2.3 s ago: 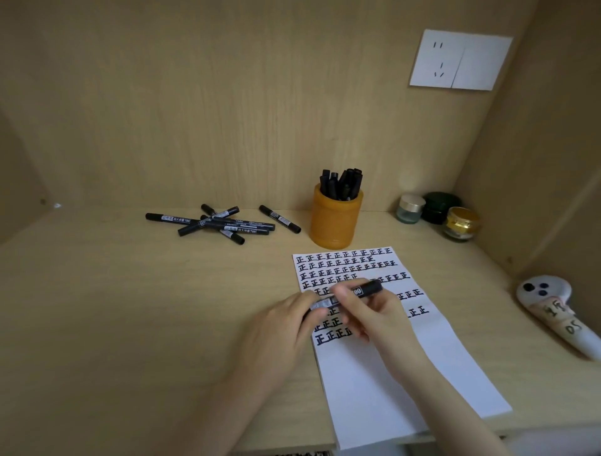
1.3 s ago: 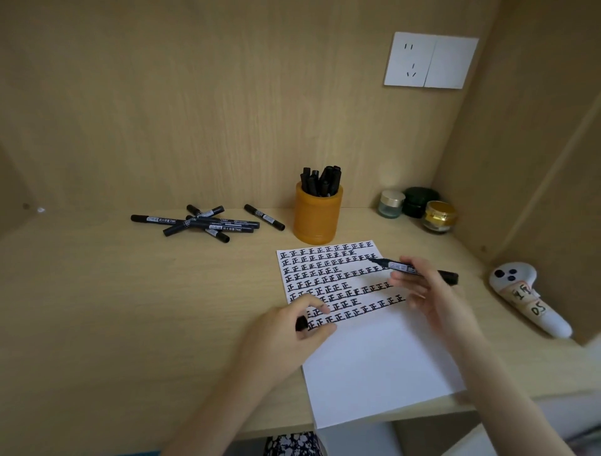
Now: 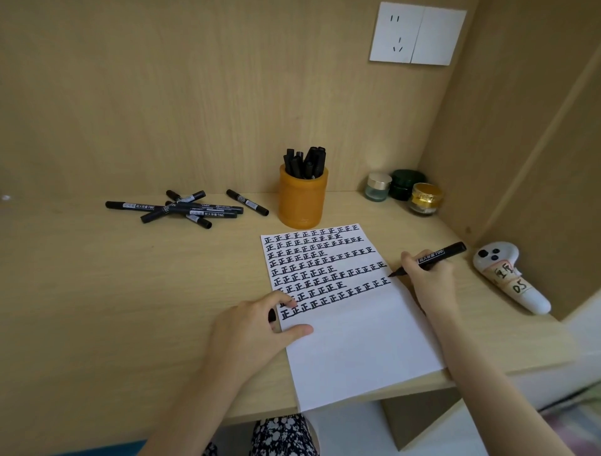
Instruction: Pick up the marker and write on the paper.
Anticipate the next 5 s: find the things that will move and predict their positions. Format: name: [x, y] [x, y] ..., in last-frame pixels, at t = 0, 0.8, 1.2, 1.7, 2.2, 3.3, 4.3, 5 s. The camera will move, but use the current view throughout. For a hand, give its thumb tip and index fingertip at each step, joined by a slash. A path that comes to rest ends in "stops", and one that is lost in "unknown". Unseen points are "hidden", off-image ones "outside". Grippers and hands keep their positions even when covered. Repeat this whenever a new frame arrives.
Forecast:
black marker: [429, 260] [435, 260] [436, 260] [431, 260] [435, 260] [366, 263] [311, 277] [309, 277]
black marker cap: [272, 315] [272, 315] [273, 316] [272, 316] [272, 315] [277, 302] hidden hidden
left hand: [316, 329]/[296, 305] [315, 328]/[296, 305] [316, 328]/[296, 305] [315, 328]/[296, 304] [315, 327]/[295, 302] [295, 306]/[284, 290] [288, 299]/[279, 289] [288, 297]/[283, 281]
right hand: [406, 252]/[411, 271] [410, 259]/[414, 270] [411, 256]/[415, 270] [407, 262]/[414, 271] [410, 260]/[418, 272] [341, 249]/[351, 264] [289, 274]/[292, 285] [289, 272]/[288, 286]

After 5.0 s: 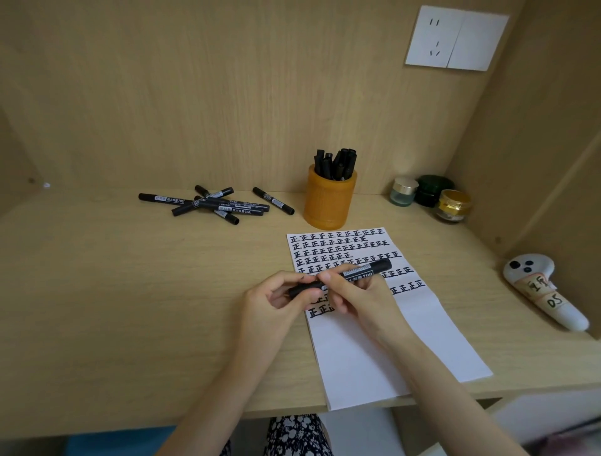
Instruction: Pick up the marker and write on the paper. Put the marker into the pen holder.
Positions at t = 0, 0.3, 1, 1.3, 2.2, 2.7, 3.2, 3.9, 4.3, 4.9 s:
black marker: [341, 277] [331, 276] [315, 268] [353, 196] [341, 148] [341, 144] [340, 150] [333, 157] [333, 162] hidden
left hand: [320, 296]/[316, 280] [312, 287]/[311, 271] [307, 274]/[297, 254] [292, 262]/[296, 252] [290, 259]/[295, 248] [294, 226]/[299, 210] [318, 179]/[324, 157] [328, 179]/[321, 150] [325, 173]/[319, 151] [318, 180]/[314, 150]
right hand: [321, 272]/[319, 285] [327, 266]/[321, 266] [307, 272]/[305, 259] [353, 188]/[384, 147] [344, 134]/[342, 111] [346, 124]/[347, 109] [342, 139]/[340, 126] [325, 158]/[328, 139] [331, 161]/[327, 144] [342, 176]/[354, 135]

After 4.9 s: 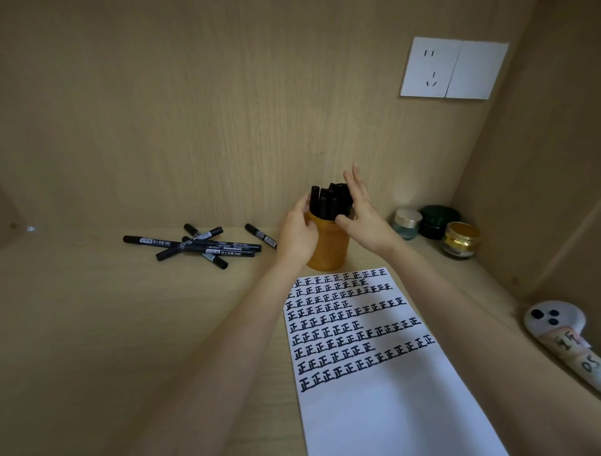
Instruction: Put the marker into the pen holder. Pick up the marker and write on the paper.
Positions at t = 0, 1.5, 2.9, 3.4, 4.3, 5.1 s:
black marker: [265, 238] [266, 241] [310, 335] [310, 361] [359, 374] [354, 375]
left hand: [311, 221]/[306, 188] [229, 283]/[228, 264] [299, 348]/[297, 357] [311, 376]/[315, 375] [306, 443]/[316, 415] [305, 442]/[315, 417]
right hand: [336, 215]/[348, 171] [287, 247]/[283, 242] [297, 329]/[294, 345] [304, 348]/[307, 364] [323, 360]/[330, 383] [322, 361]/[329, 387]

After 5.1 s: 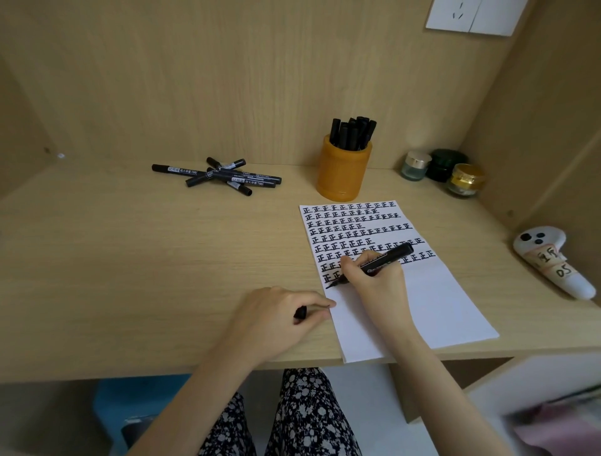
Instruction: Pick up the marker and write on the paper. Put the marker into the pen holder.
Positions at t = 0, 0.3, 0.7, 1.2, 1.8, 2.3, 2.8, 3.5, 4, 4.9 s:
black marker: [372, 265] [371, 265] [373, 264] [370, 266] [376, 265] [384, 264] [386, 256] [342, 268] [334, 261] [323, 208]
black marker cap: [300, 312] [301, 313] [301, 312] [300, 312] [300, 313] [300, 310] [299, 276] hidden hidden hidden
left hand: [332, 310]/[337, 299] [331, 310]/[337, 299] [332, 310]/[336, 298] [331, 309]/[337, 298] [332, 310]/[336, 297] [332, 310]/[337, 296] [314, 284]/[305, 265] [317, 293]/[310, 279] [311, 283]/[307, 270] [318, 205]/[314, 197]
right hand: [344, 258]/[350, 276] [344, 267]/[349, 281] [346, 263]/[355, 278] [342, 266]/[351, 281] [349, 266]/[357, 283] [355, 256]/[357, 273] [365, 235]/[369, 254] [321, 251]/[338, 275] [311, 247]/[327, 269] [316, 215]/[317, 192]

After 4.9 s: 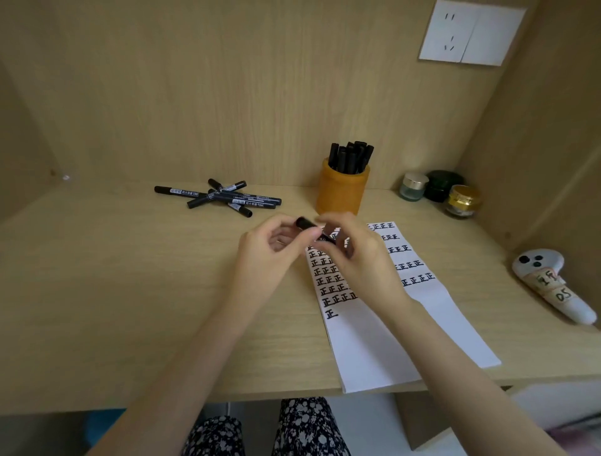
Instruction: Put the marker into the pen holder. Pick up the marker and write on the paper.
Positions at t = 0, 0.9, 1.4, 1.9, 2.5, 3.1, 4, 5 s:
black marker: [321, 234] [347, 146] [344, 157] hidden hidden hidden hidden hidden
black marker: [251, 197] [251, 197] [251, 197] [251, 197] [247, 199] [282, 220] [313, 266] [321, 281]
black marker: [245, 202] [245, 202] [245, 202] [245, 202] [244, 203] [267, 223] [238, 275] [238, 275]
left hand: [317, 232]/[313, 224] [287, 236]/[292, 229] [283, 235]/[289, 225] [248, 225]/[252, 214] [239, 225]/[241, 214] [243, 232]/[246, 216] [290, 273]/[294, 271] [318, 292]/[312, 309]
right hand: [315, 240]/[316, 218] [344, 143]/[350, 121] [343, 155]/[343, 144] [299, 218]/[291, 204] [258, 210]/[258, 193] [283, 227]/[284, 217] [318, 259]/[318, 260] [323, 265]/[321, 301]

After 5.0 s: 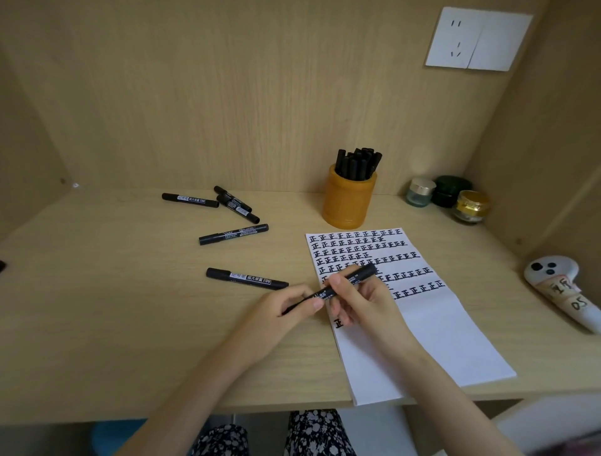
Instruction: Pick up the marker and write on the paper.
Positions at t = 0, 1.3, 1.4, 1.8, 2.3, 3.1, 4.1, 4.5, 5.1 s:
black marker: [331, 290] [392, 298] [392, 299] [391, 299] [391, 300] [390, 301] [398, 300] [406, 299] [383, 292]
black marker cap: hidden [309, 340] [308, 339] [308, 340] [308, 339] [307, 339] [307, 339] [311, 326] [314, 305]
left hand: [327, 301]/[322, 318] [342, 348]/[344, 327] [341, 348]/[344, 327] [341, 346]/[343, 329] [339, 344]/[343, 332] [339, 343]/[344, 332] [342, 344]/[346, 328] [333, 336]/[340, 318] [329, 318]/[320, 300]
right hand: [332, 274]/[330, 310] [359, 288]/[364, 304] [358, 288]/[363, 305] [361, 288]/[366, 306] [361, 294]/[366, 309] [359, 292]/[363, 308] [369, 298]/[379, 312] [373, 276]/[382, 301] [361, 270]/[379, 294]

